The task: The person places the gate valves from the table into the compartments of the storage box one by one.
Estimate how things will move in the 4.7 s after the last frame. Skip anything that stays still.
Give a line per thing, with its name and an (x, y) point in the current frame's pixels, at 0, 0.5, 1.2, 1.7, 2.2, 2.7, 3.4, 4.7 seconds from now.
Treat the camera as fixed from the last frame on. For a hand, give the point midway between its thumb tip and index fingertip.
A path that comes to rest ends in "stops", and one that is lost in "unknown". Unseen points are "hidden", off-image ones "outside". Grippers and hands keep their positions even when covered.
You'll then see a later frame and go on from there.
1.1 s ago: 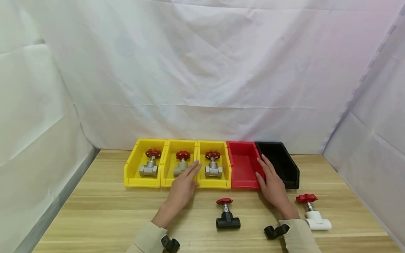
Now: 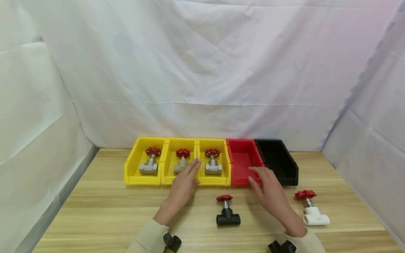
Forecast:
black gate valve with red handwheel: (227, 212) (227, 212) (227, 212) (226, 211) (226, 208) (225, 208) (227, 201) (246, 172)
right hand: (249, 177) (234, 195) (224, 214) (221, 221) (221, 222) (221, 221) (222, 215) (242, 183)

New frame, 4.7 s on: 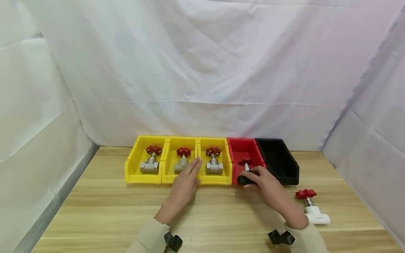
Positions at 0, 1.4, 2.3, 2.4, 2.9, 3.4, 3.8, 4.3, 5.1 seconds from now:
black gate valve with red handwheel: (247, 171) (246, 159) (242, 164) stops
right hand: (243, 182) (243, 168) (239, 169) (239, 169) (239, 169) (241, 170) (249, 176) (267, 197) (293, 215)

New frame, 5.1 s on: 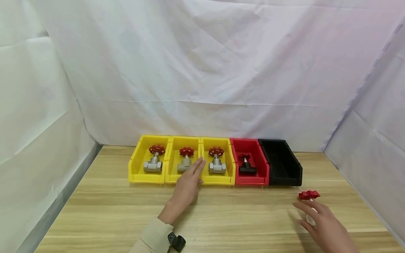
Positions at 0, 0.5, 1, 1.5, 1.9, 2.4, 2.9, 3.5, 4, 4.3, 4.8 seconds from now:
white gate valve with red handwheel: (314, 208) (314, 208) (314, 209) (315, 208) (315, 208) (314, 208) (314, 206) (309, 196) (298, 180) (294, 174) (285, 165)
right hand: (297, 216) (310, 224) (313, 225) (313, 225) (312, 224) (313, 223) (314, 222) (309, 210) (298, 193) (293, 186) (283, 177)

